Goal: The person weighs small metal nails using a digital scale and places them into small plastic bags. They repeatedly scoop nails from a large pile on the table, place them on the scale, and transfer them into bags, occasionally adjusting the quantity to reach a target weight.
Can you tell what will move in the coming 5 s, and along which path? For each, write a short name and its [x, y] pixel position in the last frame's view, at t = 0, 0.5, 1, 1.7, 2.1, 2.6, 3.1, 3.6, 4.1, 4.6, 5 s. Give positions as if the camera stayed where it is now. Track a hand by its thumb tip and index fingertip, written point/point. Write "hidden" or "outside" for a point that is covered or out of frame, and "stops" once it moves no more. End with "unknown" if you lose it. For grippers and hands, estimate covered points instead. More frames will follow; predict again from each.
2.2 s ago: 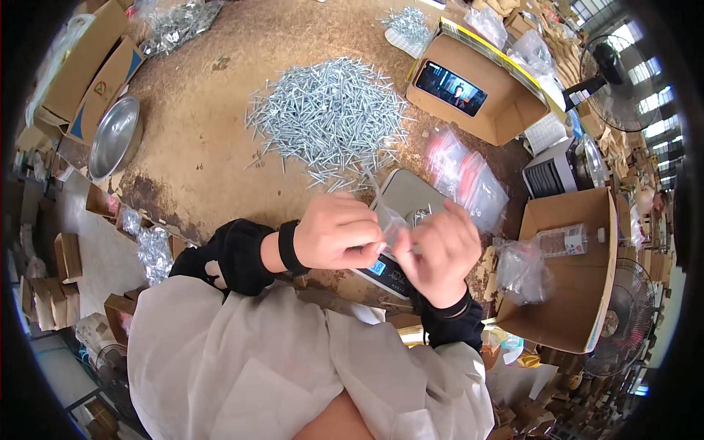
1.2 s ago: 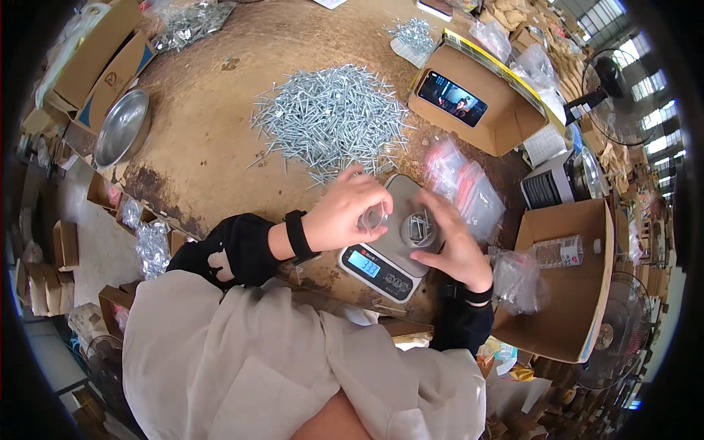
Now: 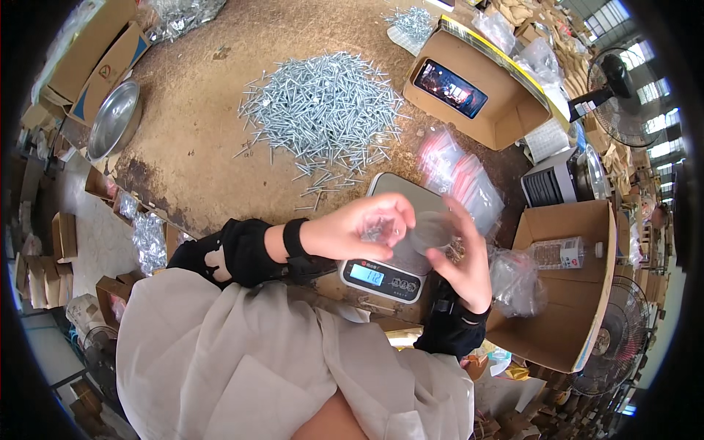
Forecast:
small clear plastic cup: [432, 232] [422, 230] [411, 228] [411, 228] [411, 228] [411, 228] [409, 224] [382, 236] [320, 205] [312, 194] [393, 223]
small clear zip bag: [381, 230] [401, 274] [392, 279] [389, 294] [283, 185] [148, 119] stops
portion of small metal nails: [380, 233] [379, 260] [378, 291] [307, 234] [273, 206] [188, 160] [138, 131] stops
portion of small metal nails: hidden hidden hidden hidden hidden hidden hidden hidden hidden [314, 194] [391, 218]
left hand: [391, 258]/[413, 227] [377, 300]/[437, 268] [374, 278]/[369, 273] [346, 301]/[328, 292] [221, 179]/[237, 184] [149, 120]/[133, 110] [249, 139]/[255, 104] [309, 149]/[321, 140] [311, 145]/[318, 140] [318, 195]/[327, 181] [302, 149]/[307, 128]
right hand: [426, 253]/[443, 201] [386, 282]/[400, 263] [407, 293]/[419, 295] [351, 301]/[366, 297] [365, 304]/[378, 305] [424, 276]/[456, 240] [400, 249]/[427, 214] [362, 257]/[387, 237] [315, 223]/[335, 185] [307, 214]/[334, 176] [383, 235]/[410, 206]

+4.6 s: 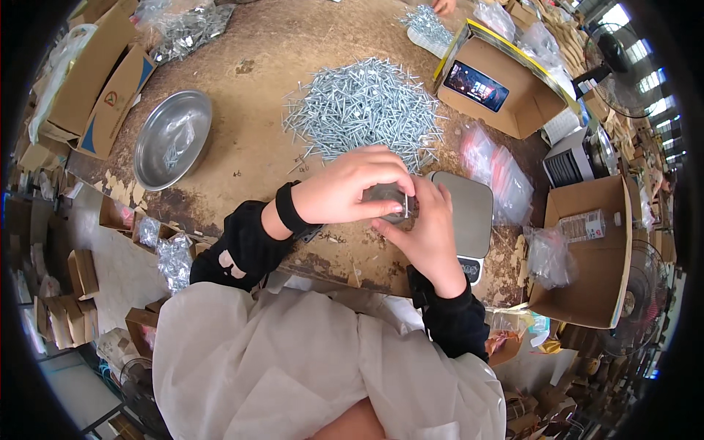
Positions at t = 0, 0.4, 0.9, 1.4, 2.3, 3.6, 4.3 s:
small clear plastic cup: [387, 202] [455, 220] stops
portion of small metal nails: [404, 205] [454, 216] [460, 217] stops
left hand: [399, 204]/[406, 190] [362, 159]/[365, 138] [348, 160]/[363, 142] [349, 163]/[356, 157] [340, 167]/[345, 162] [456, 198]/[464, 195] [431, 207]/[450, 175]
right hand: [379, 222]/[402, 183] [444, 232]/[466, 202] [518, 208]/[527, 214] [509, 209]/[517, 213] stops

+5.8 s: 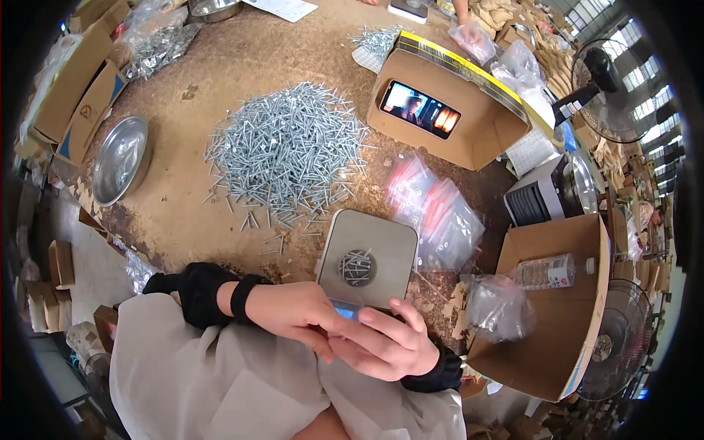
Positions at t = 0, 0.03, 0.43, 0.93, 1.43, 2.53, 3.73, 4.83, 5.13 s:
small clear plastic cup: [356, 267] [356, 267] [356, 267] [356, 267] [362, 265] [388, 266] [378, 268] stops
small clear zip bag: [345, 311] [345, 311] [336, 312] [327, 299] [332, 251] [333, 259] [358, 327] [125, 158] [125, 158]
portion of small metal nails: [355, 266] [355, 266] [355, 266] [355, 266] [361, 262] [327, 275] hidden [121, 169] [121, 169]
left hand: [330, 360]/[330, 346] [331, 358]/[330, 345] [342, 301]/[327, 308] [348, 335]/[368, 288] [346, 270]/[358, 241] [341, 285]/[376, 239] [347, 337]/[345, 336] [158, 183]/[148, 155] [272, 193]/[294, 179]
right hand: [343, 341]/[348, 350] [344, 340]/[349, 349] [353, 327]/[356, 332] [348, 325]/[351, 312] [365, 286]/[371, 226] [388, 288]/[398, 241] [353, 341]/[357, 338] [397, 288]/[406, 236] [385, 284]/[388, 232]

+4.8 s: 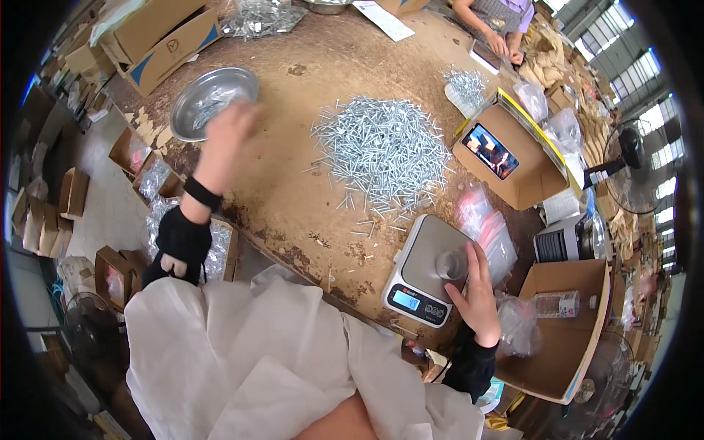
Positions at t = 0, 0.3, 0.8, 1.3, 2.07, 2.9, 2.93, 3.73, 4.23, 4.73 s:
small clear plastic cup: [451, 265] [451, 264] [449, 261] [443, 213] [407, 202] [439, 252] stops
portion of small metal nails: hidden hidden hidden hidden [397, 207] [439, 252] stops
left hand: [259, 140]/[260, 109] [370, 183]/[393, 177] [375, 190]/[387, 186] [377, 188]/[383, 187] [402, 201]/[414, 189] [376, 149]/[383, 152] [376, 150]/[384, 153] [429, 213]/[432, 211] [435, 225]/[440, 217] [352, 231]/[351, 222]
right hand: [453, 287]/[472, 244] [444, 282]/[460, 238] [436, 282]/[461, 231] [432, 234]/[448, 188] [393, 221]/[408, 183] [498, 252]/[507, 254] [501, 252]/[509, 258] [494, 261]/[499, 264] [491, 263]/[498, 262] [514, 256]/[520, 243]

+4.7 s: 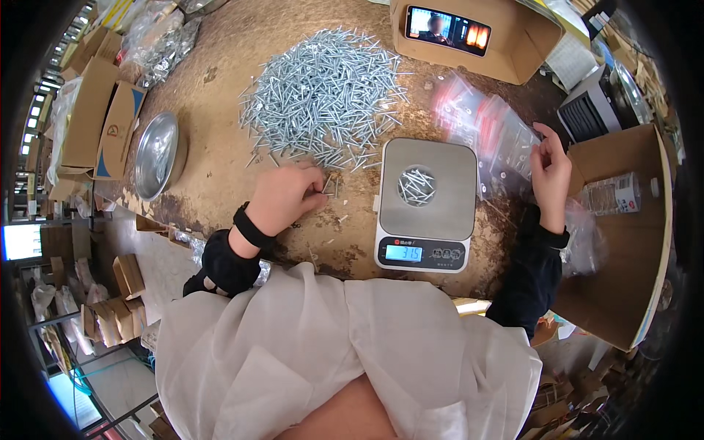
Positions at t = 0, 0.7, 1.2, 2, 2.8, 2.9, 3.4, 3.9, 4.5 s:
small clear zip bag: [516, 148] [529, 153] [418, 219] [360, 249] [335, 251] [343, 259] [367, 176] [380, 179] [391, 182]
left hand: [321, 198]/[314, 190] [409, 180]/[410, 161] [408, 234]/[397, 219] [367, 220]/[375, 215] [357, 225]/[388, 206] [347, 276]/[396, 232] [389, 193]/[389, 167] [381, 165]/[395, 151] [396, 187]/[413, 159]
right hand: [535, 147]/[535, 127] [548, 143]/[555, 123] [436, 221]/[430, 204] [399, 243]/[395, 230] [389, 285]/[388, 280] [393, 284]/[394, 279] [437, 224]/[445, 152] [429, 215]/[424, 154] [426, 211]/[429, 140]

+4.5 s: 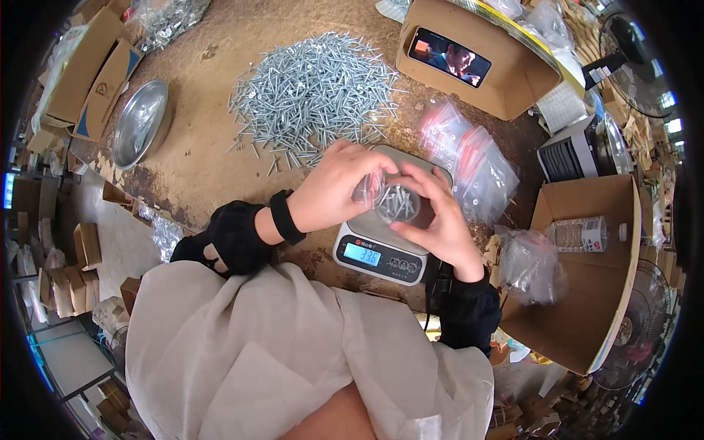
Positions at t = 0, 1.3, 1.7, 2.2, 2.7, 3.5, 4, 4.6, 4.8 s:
small clear plastic cup: [397, 203] [425, 198] [417, 199] [408, 200] stops
small clear zip bag: [368, 190] [381, 214] [388, 238] [404, 253] [395, 266] [267, 129] [144, 125] stops
portion of small metal nails: [396, 202] [381, 216] [378, 225] [373, 236] [334, 189] [270, 114] [141, 133] stops
left hand: [373, 196]/[394, 171] [403, 239]/[403, 220] [386, 249]/[439, 210] [393, 248]/[396, 242] [389, 261]/[389, 259] [219, 107]/[233, 108] [194, 107]/[189, 86] [318, 174]/[319, 147] [319, 163]/[320, 146]
right hand: [398, 224]/[413, 156] [420, 219]/[434, 171] [391, 243]/[409, 193] [423, 264]/[432, 261] [392, 259]/[402, 254] [427, 250]/[435, 253] [427, 216]/[440, 189] [410, 225]/[425, 171] [409, 224]/[423, 170]

